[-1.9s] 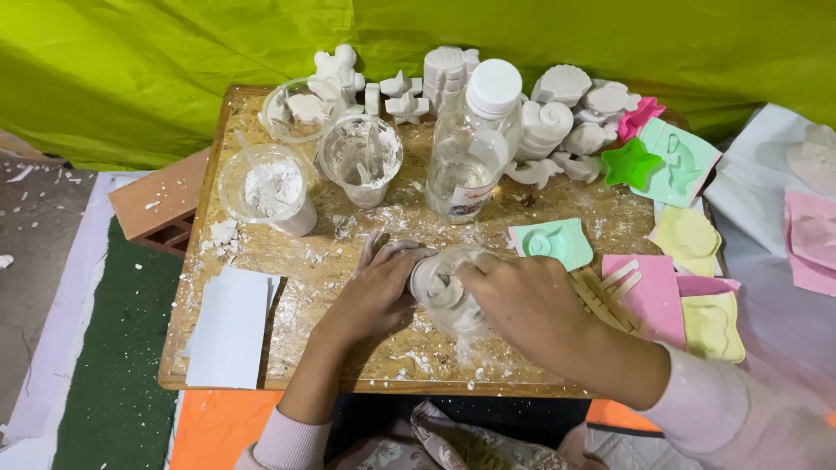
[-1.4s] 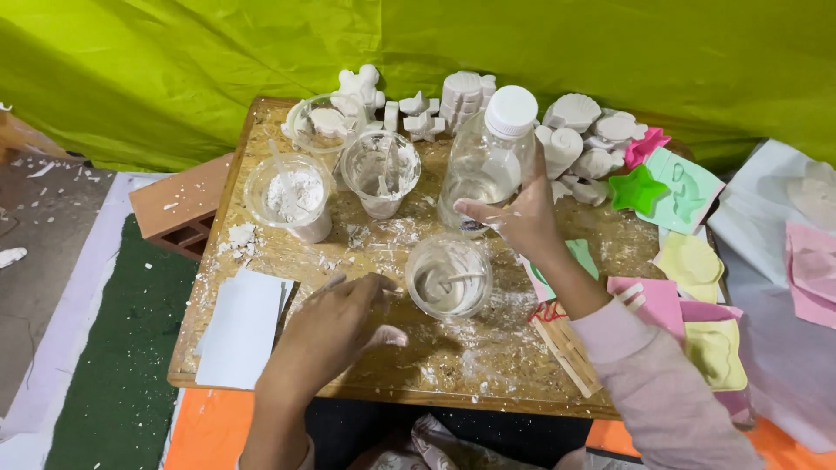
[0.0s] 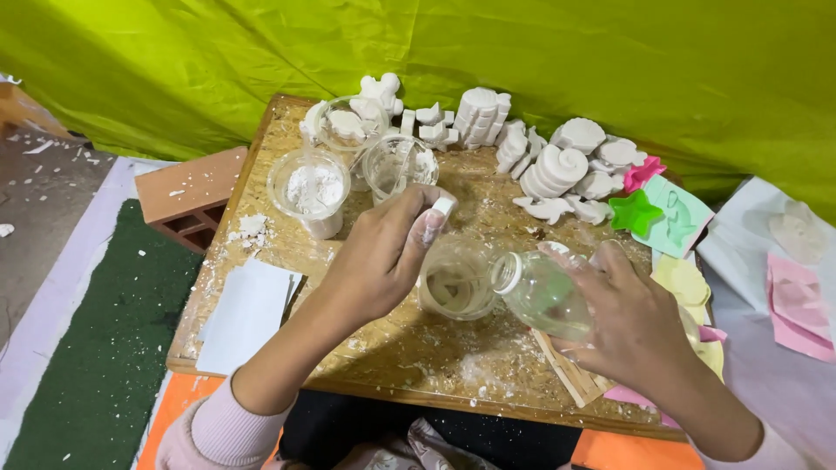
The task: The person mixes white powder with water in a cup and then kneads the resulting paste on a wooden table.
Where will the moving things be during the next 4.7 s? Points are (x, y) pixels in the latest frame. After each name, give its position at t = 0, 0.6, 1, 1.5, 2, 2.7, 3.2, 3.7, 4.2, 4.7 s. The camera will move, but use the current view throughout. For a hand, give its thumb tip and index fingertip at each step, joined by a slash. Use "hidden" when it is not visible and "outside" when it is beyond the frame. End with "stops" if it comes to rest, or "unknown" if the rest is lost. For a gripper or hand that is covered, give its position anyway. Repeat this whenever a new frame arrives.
clear plastic mixing cup: (458, 279) (458, 279) (458, 279) (458, 279) (458, 279) (458, 279) (458, 279) (458, 279) (462, 280) (419, 296)
clear plastic water bottle: (564, 298) (567, 301) (566, 300) (565, 300) (564, 300) (563, 263) (545, 189) (500, 155) stops
white bottle cap: (443, 208) (422, 231) (423, 235) (430, 237) (431, 239) (527, 224) (528, 156) (530, 98) (538, 96) (538, 96)
left hand: (435, 215)/(446, 211) (411, 242)/(420, 240) (412, 245)/(421, 247) (415, 248)/(418, 248) (418, 250)/(417, 252) (530, 249)/(512, 182) (584, 174)/(626, 111) (387, 104)/(409, 69) (462, 342)/(435, 257) (429, 316)/(418, 264)
right hand: (557, 342)/(560, 258) (555, 343)/(559, 263) (554, 341)/(560, 267) (562, 342)/(563, 270) (552, 344)/(558, 265) (544, 308)/(572, 207) (588, 128)/(529, 110) (475, 178)/(542, 98) (538, 163)/(593, 126) (354, 134)/(342, 121)

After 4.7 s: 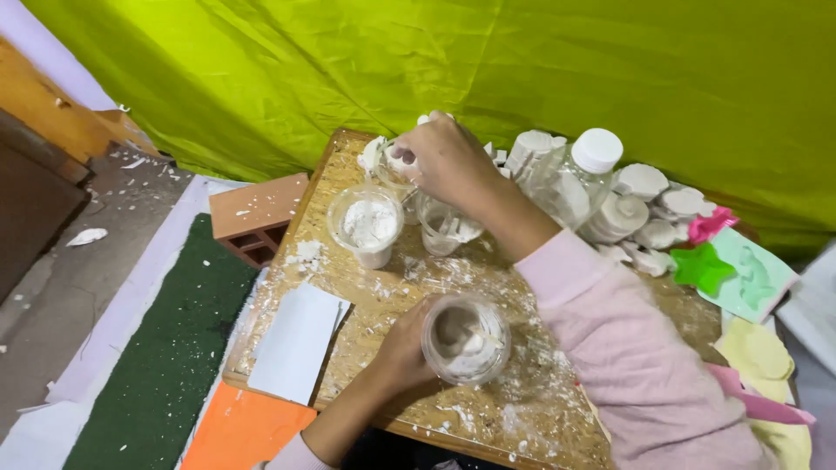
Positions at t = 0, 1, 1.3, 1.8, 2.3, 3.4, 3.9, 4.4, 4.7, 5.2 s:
clear plastic mixing cup: (465, 339) (467, 336) (464, 332) (468, 336) (469, 336) (502, 342) stops
wooden stirring stick: (501, 331) (501, 331) (501, 331) (481, 334) (470, 331) hidden hidden hidden hidden hidden
wooden craft stick: hidden hidden (441, 161) (507, 310) hidden hidden hidden hidden hidden hidden
left hand: (473, 360)/(465, 306) (460, 363)/(449, 303) (461, 357)/(452, 303) (462, 363)/(450, 305) (464, 364)/(451, 306) (499, 350)/(508, 306) (488, 346)/(499, 303) (486, 346)/(493, 303) (490, 350)/(494, 302) (486, 335)/(501, 305)
right hand: (413, 176)/(402, 162) (389, 166)/(381, 163) (462, 129)/(457, 116) (499, 338)/(492, 324) (525, 351)/(500, 342) (529, 346)/(529, 361) (533, 345)/(533, 363) (532, 330)/(525, 343) (534, 338)/(535, 352) (551, 350)/(530, 344)

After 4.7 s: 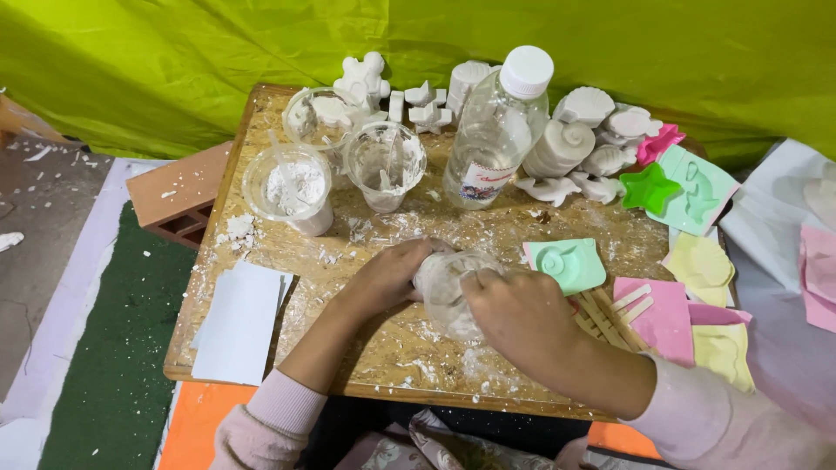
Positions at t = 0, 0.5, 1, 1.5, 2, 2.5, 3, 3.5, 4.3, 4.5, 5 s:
left hand: (443, 305)/(442, 255) (438, 289)/(448, 258) (434, 316)/(448, 257) (438, 308)/(441, 255) (432, 287)/(436, 249) (426, 295)/(429, 247) (428, 299)/(438, 245) (431, 301)/(434, 252) (434, 309)/(443, 248) (432, 303)/(440, 250) (431, 289)/(446, 247)
right hand: (479, 287)/(482, 301) (499, 296)/(479, 293) (485, 278)/(484, 288) (474, 282)/(474, 292) (473, 281)/(480, 300) (479, 282)/(489, 306) (483, 293)/(485, 311) (482, 277)/(485, 298) (475, 291)/(477, 307) (486, 288)/(488, 307) (488, 286)/(489, 305)

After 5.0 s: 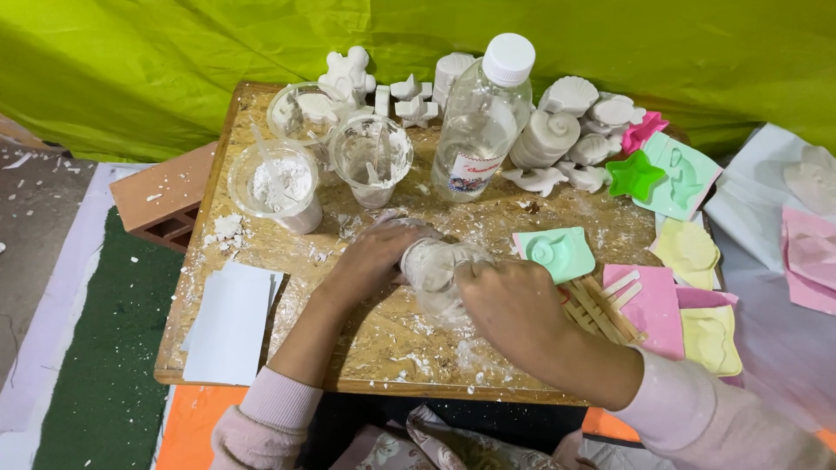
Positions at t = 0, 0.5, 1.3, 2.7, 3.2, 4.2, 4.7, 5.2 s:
left hand: (423, 282)/(437, 240) (422, 281)/(435, 242) (414, 292)/(434, 238) (407, 293)/(436, 243) stops
right hand: (478, 277)/(480, 296) (467, 280)/(484, 309) (454, 278)/(456, 297) (486, 274)/(484, 290) (477, 271)/(477, 291) (470, 276)/(474, 293) (471, 276)/(471, 299) (470, 281)/(465, 291)

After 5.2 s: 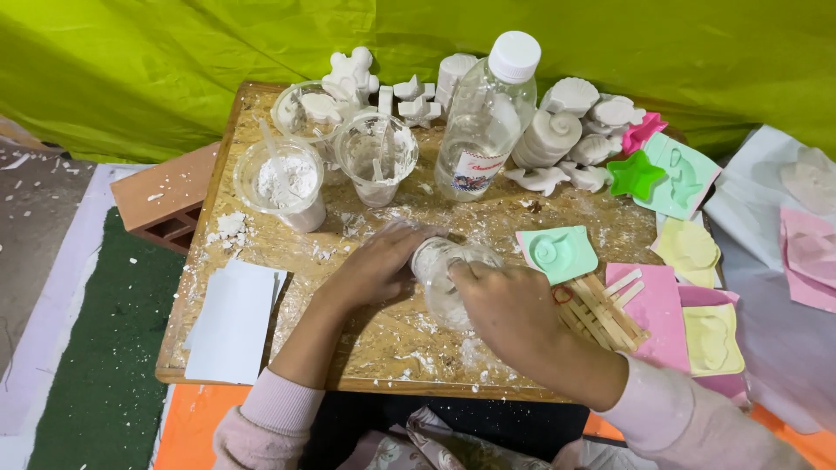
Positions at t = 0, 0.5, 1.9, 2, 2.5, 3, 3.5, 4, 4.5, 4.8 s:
left hand: (410, 285)/(441, 234) (409, 280)/(442, 234) (412, 284)/(439, 236) (412, 287)/(441, 236) (408, 286)/(439, 235) (411, 283)/(438, 237) (410, 285)/(435, 242) (435, 305)/(448, 247) (428, 299)/(444, 246) (427, 295)/(433, 252)
right hand: (475, 276)/(470, 287) (465, 285)/(478, 306) (481, 273)/(479, 291) (478, 288)/(482, 309) (472, 291)/(477, 308) (477, 276)/(479, 290) (480, 281)/(478, 290) (480, 289)/(483, 296) (482, 277)/(483, 284) (490, 289)/(505, 318)

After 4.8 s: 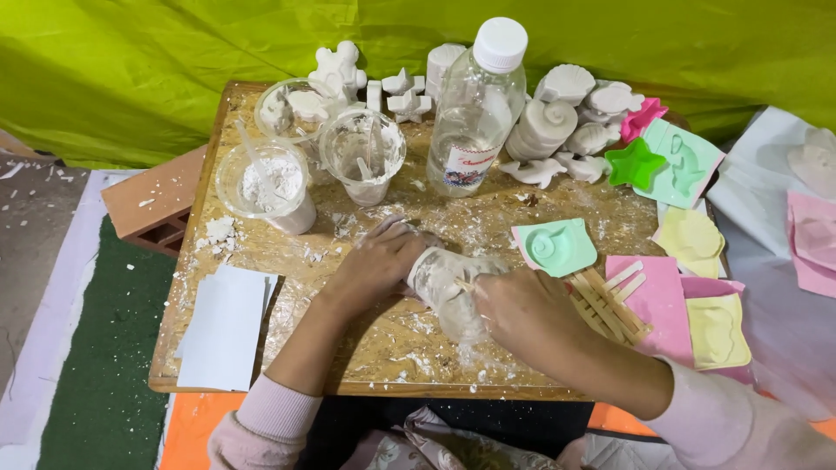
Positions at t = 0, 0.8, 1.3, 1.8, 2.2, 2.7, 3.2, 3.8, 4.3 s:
right hand: (482, 289)/(499, 318) (481, 305)/(487, 318) (486, 296)/(492, 312) (471, 289)/(484, 308) (480, 298)/(489, 320) (490, 302)/(490, 317) (487, 298)/(489, 318) (484, 280)/(485, 291) (478, 294)/(480, 305)

